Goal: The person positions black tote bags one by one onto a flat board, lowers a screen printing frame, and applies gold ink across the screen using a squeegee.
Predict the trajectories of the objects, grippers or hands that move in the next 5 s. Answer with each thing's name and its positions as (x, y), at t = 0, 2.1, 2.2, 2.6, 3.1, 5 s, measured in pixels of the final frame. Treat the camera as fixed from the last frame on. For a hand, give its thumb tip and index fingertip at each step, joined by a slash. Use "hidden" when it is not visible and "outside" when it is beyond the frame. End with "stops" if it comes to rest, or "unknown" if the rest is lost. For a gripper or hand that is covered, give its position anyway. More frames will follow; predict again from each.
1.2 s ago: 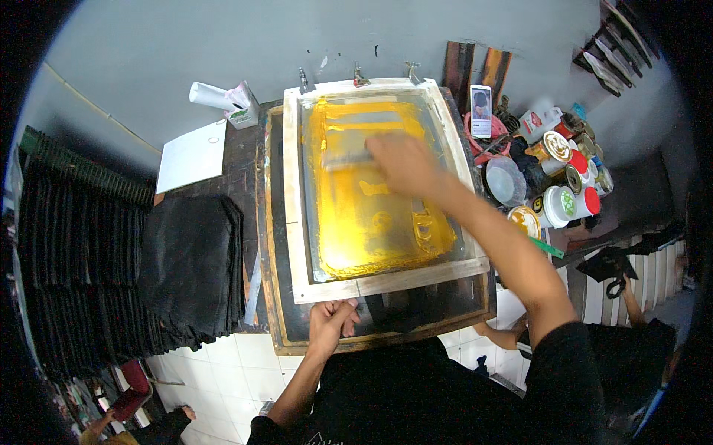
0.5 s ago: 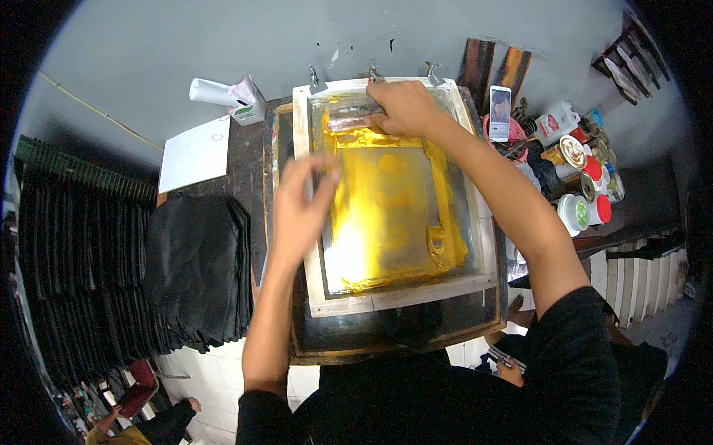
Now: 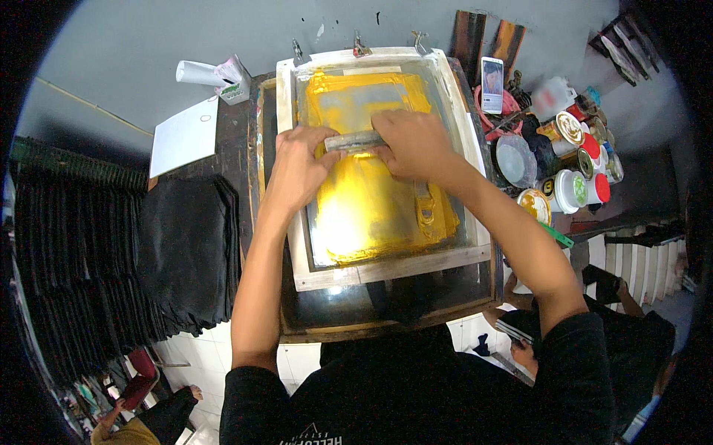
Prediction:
wooden screen printing frame: (377, 167) hidden outside outside outside hidden
black tote bag: (187, 251) (181, 254) (182, 253) (174, 268) (325, 208) (422, 170)
left hand: (340, 154)/(330, 135) (185, 244)/(191, 247) (184, 261)/(184, 264) (172, 273)/(175, 251) (398, 179)/(383, 160) (411, 203)/(404, 190)

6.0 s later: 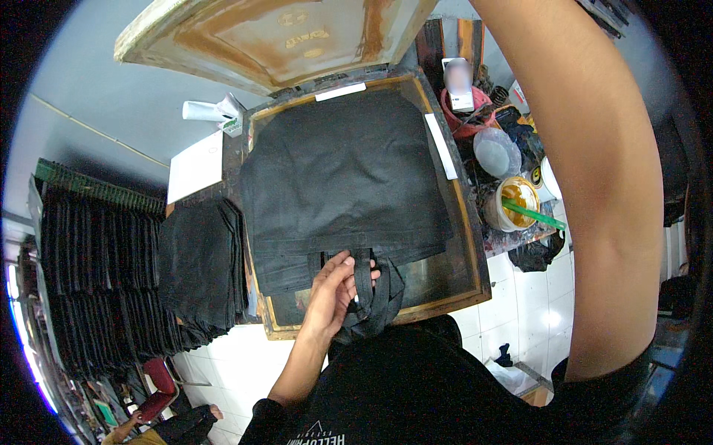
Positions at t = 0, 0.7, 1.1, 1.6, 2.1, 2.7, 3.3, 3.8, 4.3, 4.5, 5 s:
black tote bag: (343, 191) (346, 188) (346, 184) (347, 184) (345, 185) (348, 179) (347, 177) (356, 187) (354, 184) (353, 183) (360, 183)
left hand: (349, 259)/(353, 255) (346, 249)/(356, 246) (363, 247)/(358, 230) (322, 269)/(331, 263) (269, 247)/(280, 250) (328, 235)/(322, 239) (323, 207)/(314, 218) (343, 287)/(323, 264) (450, 221)/(443, 185) (424, 165)/(405, 129) (417, 130)/(381, 98)

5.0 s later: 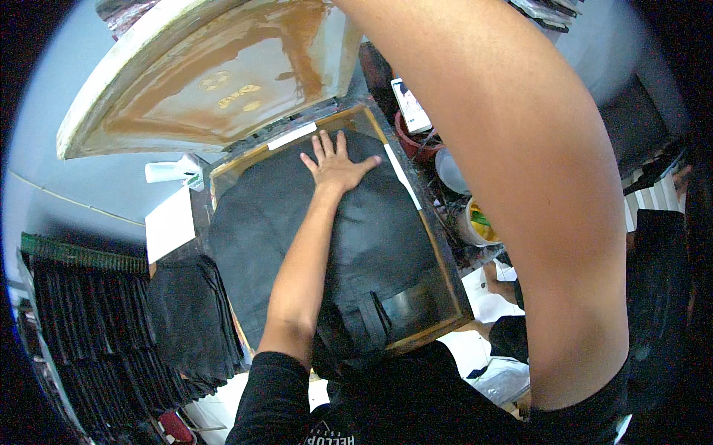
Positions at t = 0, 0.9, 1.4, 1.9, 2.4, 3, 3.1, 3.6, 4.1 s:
squeegee: hidden hidden hidden (309, 278) (314, 279) (281, 148) (287, 152) (289, 208) (315, 291)
wooden screen printing frame: (223, 80) (220, 83) (217, 98) (313, 216) stops
black tote bag: (328, 225) (323, 224) (320, 226) (343, 343) stops
left hand: (377, 162)/(336, 133) (374, 159)/(321, 133) (341, 132)/(301, 118) (296, 331)/(310, 326) (307, 336)/(319, 327) (290, 330)/(309, 318) (280, 282)/(286, 267) (275, 221)/(267, 209) (309, 315)/(295, 292)
right hand: outside outside outside (329, 272)/(322, 258) (341, 275)/(331, 266) (292, 150)/(288, 133) (298, 158)/(296, 140) (307, 207)/(304, 193) (343, 291)/(338, 282)

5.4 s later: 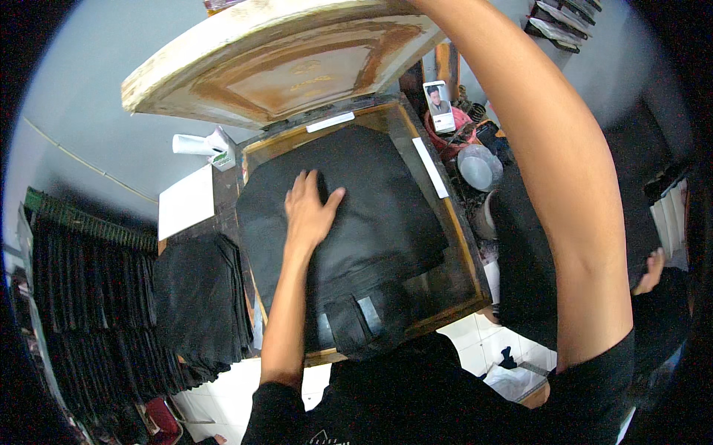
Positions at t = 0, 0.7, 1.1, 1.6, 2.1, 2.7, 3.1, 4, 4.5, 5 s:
squeegee: hidden hidden hidden (333, 213) (351, 269) (310, 127) (313, 153) (355, 265) (295, 96) hidden
wooden screen printing frame: (290, 65) (286, 69) (284, 69) (339, 190) (346, 197) (344, 203) (342, 203) (342, 203) (325, 152) (287, 72)
black tote bag: (340, 220) (348, 206) (349, 204) (370, 319) stops
left hand: (338, 191)/(309, 171) (399, 147)/(354, 121) (399, 141)/(349, 116) (313, 293)/(325, 286) (337, 311)/(346, 302) (334, 319)/(354, 306) (291, 178)/(280, 159) (334, 308)/(297, 271) (276, 241)/(229, 224) (277, 262)/(254, 248)
right hand: outside outside outside (365, 219)/(358, 195) (371, 269)/(367, 257) (324, 132)/(318, 116) (328, 156)/(329, 140) (378, 273)/(370, 263) (346, 98)/(335, 72) outside

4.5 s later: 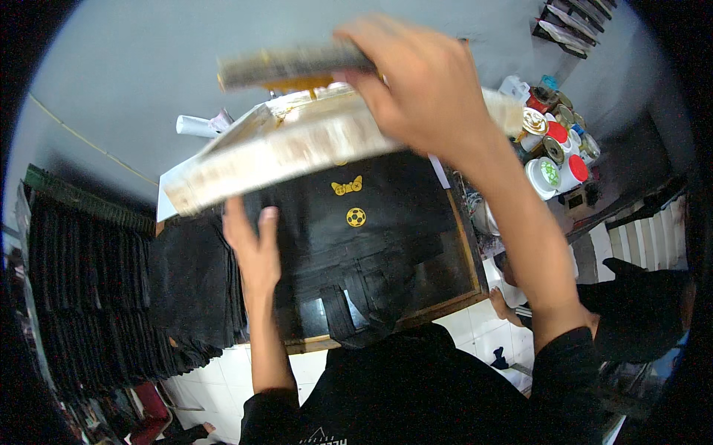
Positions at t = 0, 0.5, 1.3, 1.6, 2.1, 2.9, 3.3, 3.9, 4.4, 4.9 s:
squeegee: (312, 67) hidden hidden hidden hidden (343, 220) (347, 250) (324, 120) (322, 134) (336, 187)
wooden screen printing frame: (334, 131) (301, 53) (298, 50) (286, 52) (284, 48) (351, 183) (350, 184) stops
black tote bag: hidden hidden (345, 205) (347, 198) (349, 193) (371, 308) stops
left hand: (277, 219)/(231, 200) (277, 243)/(254, 228) (397, 145)/(353, 118) (404, 138)/(356, 112) (405, 136)/(356, 109) (325, 291)/(337, 288) (331, 298)/(341, 289) (323, 300)/(347, 292) (308, 144)/(299, 131) (323, 198)/(312, 185)
right hand: (362, 74)/(353, 47) outside outside outside outside (367, 222)/(362, 208) (370, 254)/(366, 245) (339, 121)/(334, 106) (334, 141)/(342, 127) (353, 193)/(360, 176)

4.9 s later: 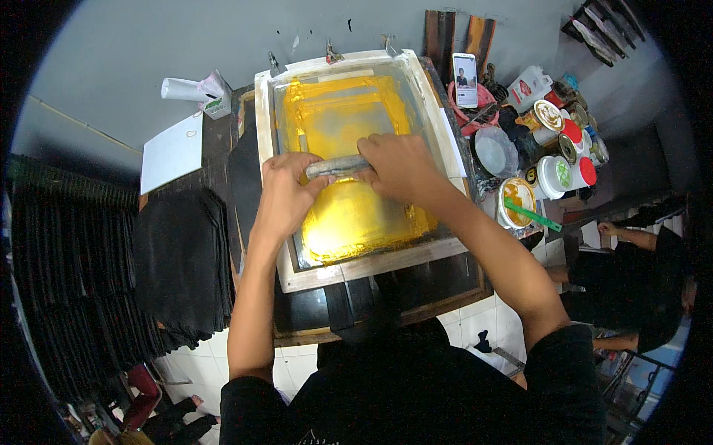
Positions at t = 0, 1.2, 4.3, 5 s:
squeegee: (343, 168) outside hidden hidden
wooden screen printing frame: (354, 169) (346, 38) hidden hidden
left hand: (327, 180)/(315, 164) (257, 213)/(231, 196) (413, 126)/(375, 86) (423, 119)/(374, 80)
right hand: (361, 176)/(371, 157) outside unknown

